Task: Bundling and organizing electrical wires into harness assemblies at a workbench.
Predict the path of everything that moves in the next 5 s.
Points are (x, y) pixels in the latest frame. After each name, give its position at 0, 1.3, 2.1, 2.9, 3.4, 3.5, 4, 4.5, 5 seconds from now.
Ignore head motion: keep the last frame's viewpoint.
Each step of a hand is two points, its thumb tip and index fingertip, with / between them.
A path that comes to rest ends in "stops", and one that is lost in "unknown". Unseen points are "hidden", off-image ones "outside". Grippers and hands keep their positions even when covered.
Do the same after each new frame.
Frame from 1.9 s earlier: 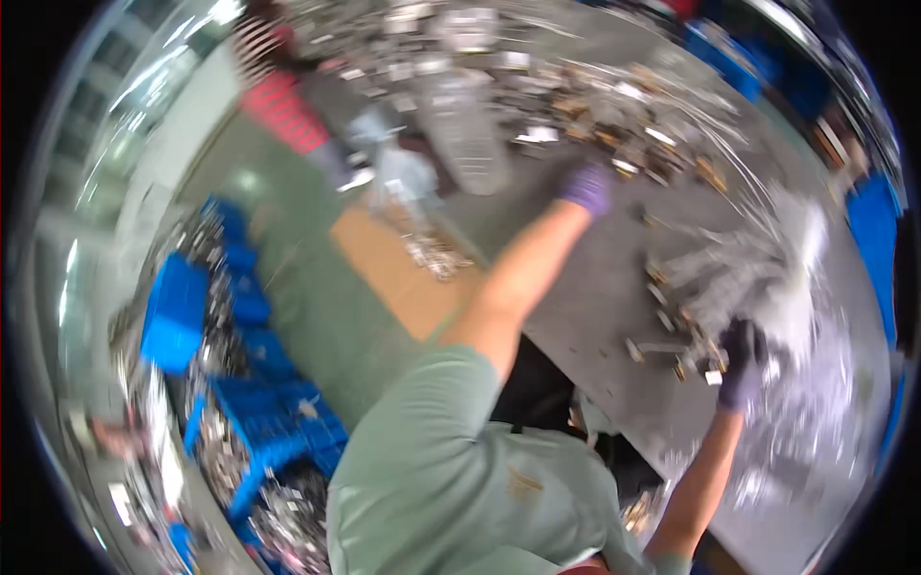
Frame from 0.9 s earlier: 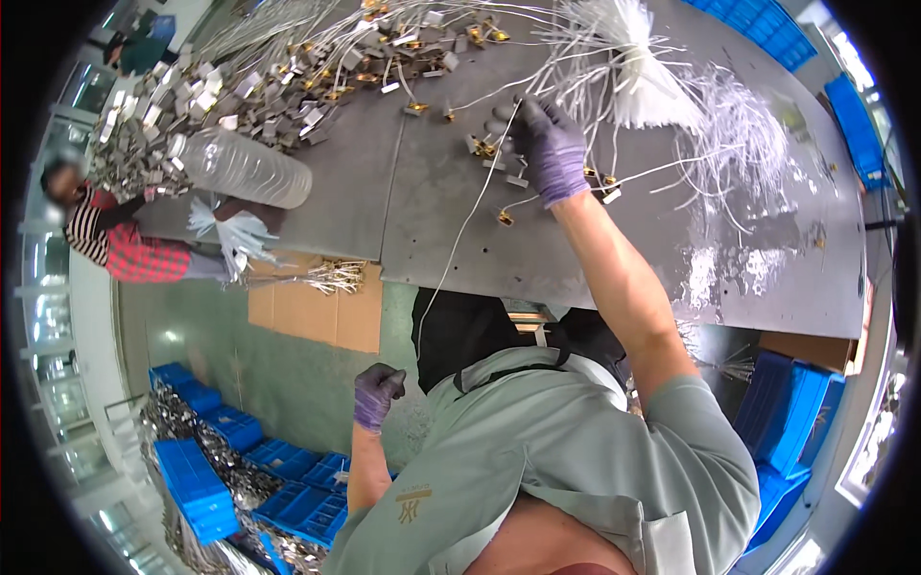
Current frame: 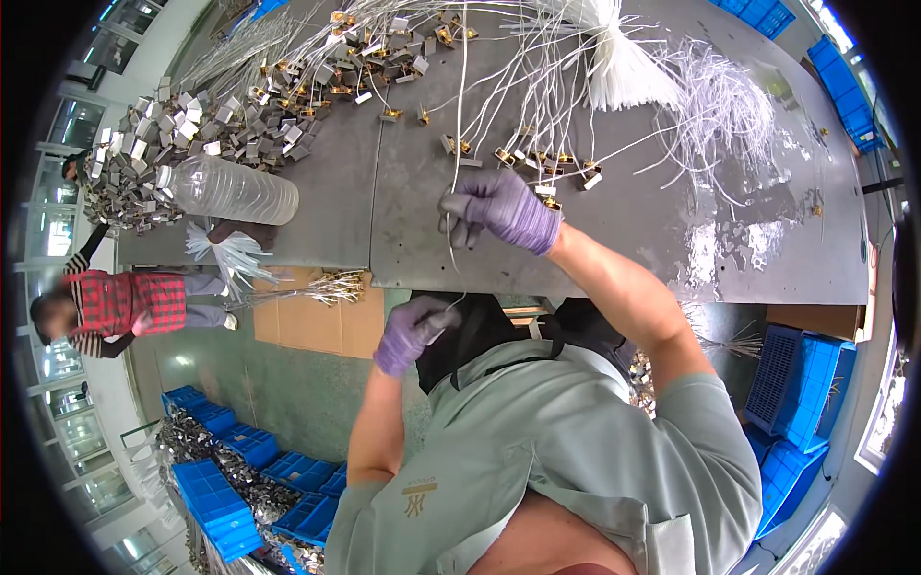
bundle of wires with brass terminals: (530, 112) (530, 112) (500, 149) (422, 98) (473, 31) (468, 32) (455, 53) (485, 64) (470, 63)
single wire with brass terminal: (458, 158) (417, 142) hidden hidden hidden hidden hidden hidden hidden
single white tie strip: hidden hidden hidden hidden hidden hidden hidden (566, 21) (517, 66)
left hand: (445, 315)/(447, 313) outside (527, 142)/(518, 141) (493, 65)/(474, 13) outside outside (483, 39)/(494, 45) (519, 60)/(504, 65) (501, 79)/(511, 56)
right hand: (448, 201)/(450, 220) (454, 221)/(453, 213) (479, 179)/(492, 177) (397, 9)/outside (687, 26)/(687, 19) (678, 60)/(677, 57) (677, 70)/(691, 57) (573, 14)/(570, 15) (671, 145)/(672, 145)

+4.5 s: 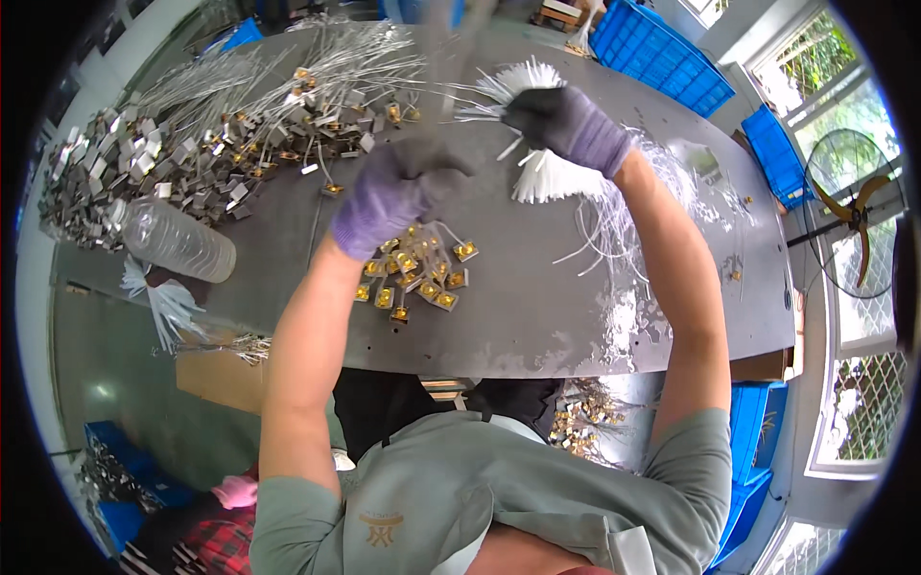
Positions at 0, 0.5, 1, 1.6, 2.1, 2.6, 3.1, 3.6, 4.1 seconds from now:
bundle of wires with brass terminals: (429, 180) (421, 171) (438, 181) (435, 185) (452, 190) (424, 180) (439, 179) (430, 199) (435, 227)
single white tie strip: (507, 126) (455, 173) (352, 197) (420, 170) (390, 204) (402, 157) (392, 187) (430, 201) (422, 233)
left hand: (459, 175)/(444, 172) (440, 187)/(451, 162) (403, 145)/(444, 142) (376, 169)/(410, 182) (448, 195)/(442, 176) (401, 149)/(393, 141) (423, 175)/(415, 154) (371, 167)/(387, 202) (442, 222)/(435, 192)
right hand: (514, 121)/(511, 119) (586, 251)/(587, 250) (429, 246)/(397, 186) (498, 126)/(487, 136) (467, 190)/(442, 156) (454, 215)/(433, 183) (431, 164)/(432, 163) (439, 248)/(429, 241) (442, 232)/(402, 205)

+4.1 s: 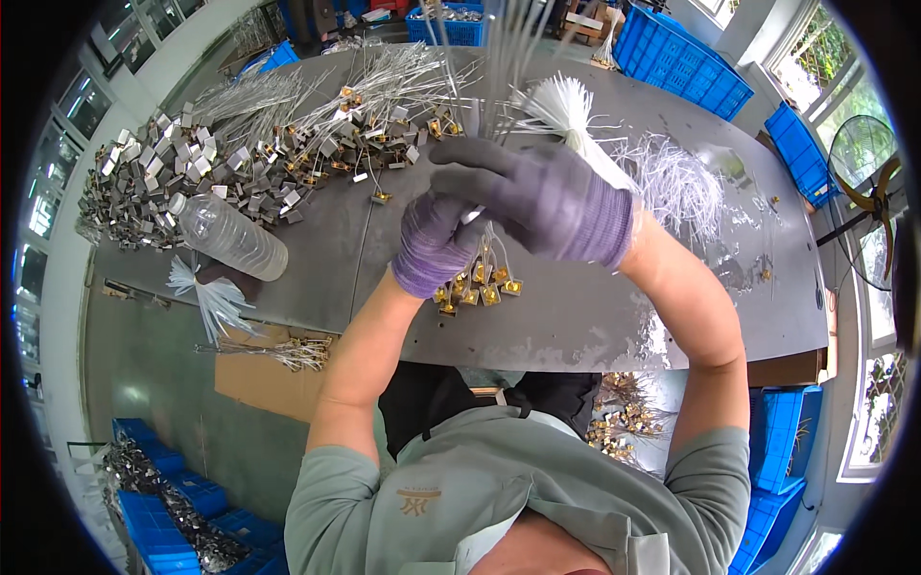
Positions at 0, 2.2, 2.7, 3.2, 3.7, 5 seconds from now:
bundle of wires with brass terminals: (482, 216) (744, 447) (710, 511) (662, 571) (617, 556) hidden
single white tie strip: (472, 216) (765, 426) (723, 493) hidden hidden hidden
left hand: (488, 211)/(482, 184) (498, 305)/(497, 300) (527, 311)/(520, 308) (546, 322)/(539, 319) (534, 323)/(525, 314) (502, 306)/(496, 305)
right hand: (489, 212)/(457, 186) (842, 444)/(834, 439) (758, 496)/(747, 503) (710, 573)/outside (637, 567)/(630, 573) (654, 248)/(658, 244)

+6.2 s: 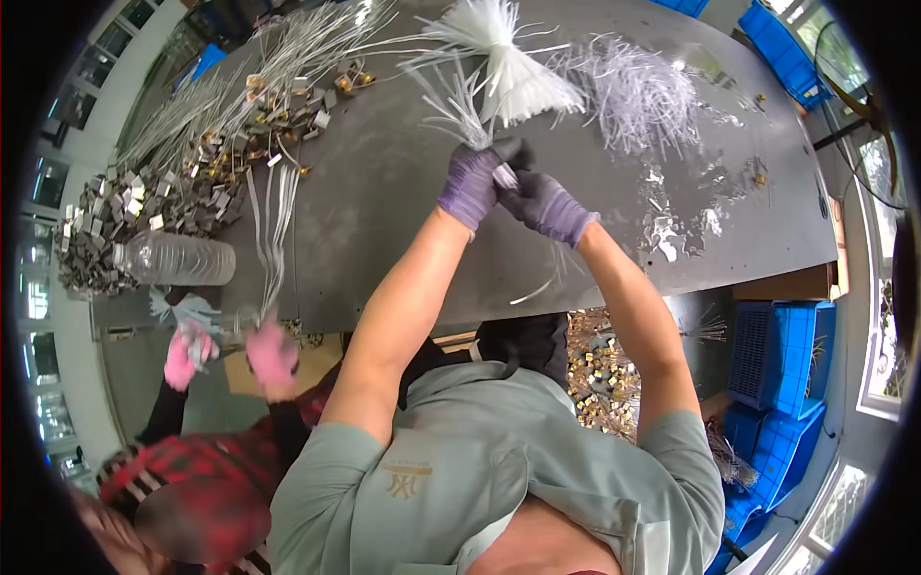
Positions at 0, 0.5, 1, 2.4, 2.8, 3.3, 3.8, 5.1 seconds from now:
handful of translucent tie strips: (482, 144) (417, 177) (427, 194) (446, 204) (451, 202) (453, 208) (443, 221) (458, 236)
left hand: (510, 138)/(510, 131) (411, 143)/(409, 144) (430, 163)/(434, 156) (461, 192)/(466, 195) (466, 197)/(469, 199) (472, 210)/(474, 206) (459, 227)/(454, 212) (339, 296)/(347, 288)
right hand: (499, 192)/(502, 189) (528, 205)/(528, 203) (487, 168)/(485, 163) (454, 238)/(448, 231) (464, 249)/(462, 247) (466, 264)/(457, 227) (452, 268)/(449, 265) (459, 263)/(464, 274)

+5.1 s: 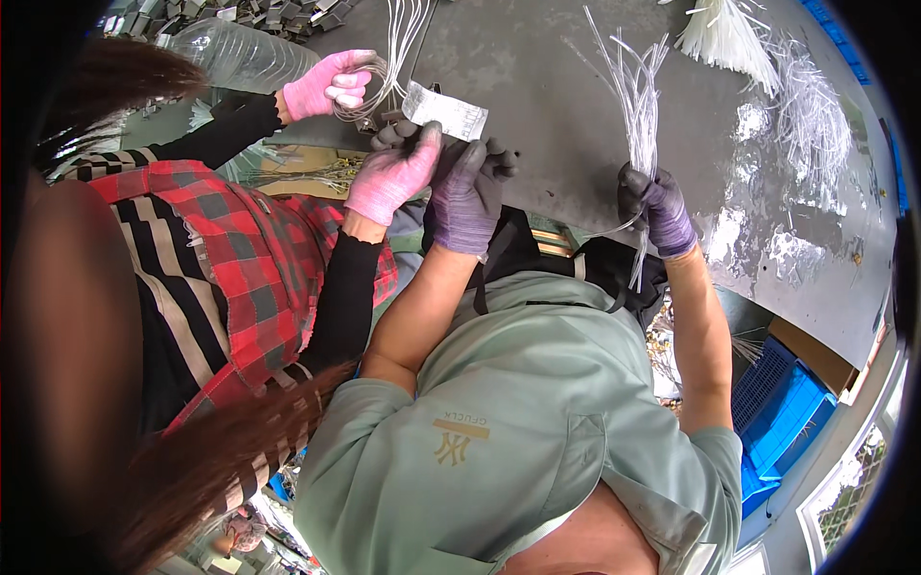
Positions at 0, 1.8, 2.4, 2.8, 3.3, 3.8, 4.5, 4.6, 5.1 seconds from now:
left hand: (473, 147)/(485, 141) (481, 135)/(484, 129) (477, 134)/(480, 129) (480, 135)/(479, 129) (478, 133)/(479, 128) (477, 136)/(480, 132) (487, 133)/(486, 129) (496, 135)/(495, 130) (626, 149)/(631, 114)
right hand: (632, 173)/(628, 185) (637, 178)/(628, 188) (638, 179)/(629, 188) (639, 181)/(628, 188) (636, 180)/(625, 189) (639, 183)/(628, 190) (645, 183)/(633, 190) (648, 184)/(635, 190) (622, 190)/(614, 202)

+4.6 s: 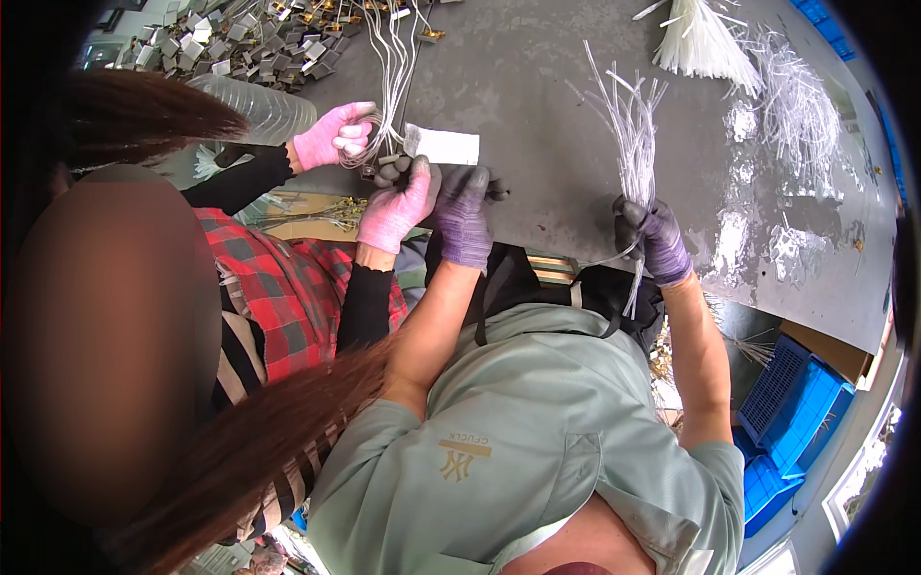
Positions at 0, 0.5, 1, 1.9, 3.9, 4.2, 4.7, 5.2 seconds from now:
handful of translucent tie strips: (636, 172) (604, 164) (587, 179) (521, 131) hidden (783, 179) (745, 177) (671, 168)
left hand: (482, 173)/(481, 169) (600, 176)/(605, 139) (566, 103)/(576, 120) (499, 70)/(500, 79) (769, 36)/(755, 18) (836, 118)/(828, 99) (470, 175)/(462, 157) (484, 53)/(432, 32)
right hand: (629, 205)/(618, 212) (604, 214)/(599, 226) (594, 232)/(590, 231) (650, 193)/(647, 190) (675, 157)/(678, 151) (712, 176)/(715, 158) (711, 174)/(704, 158) (682, 180)/(679, 160)

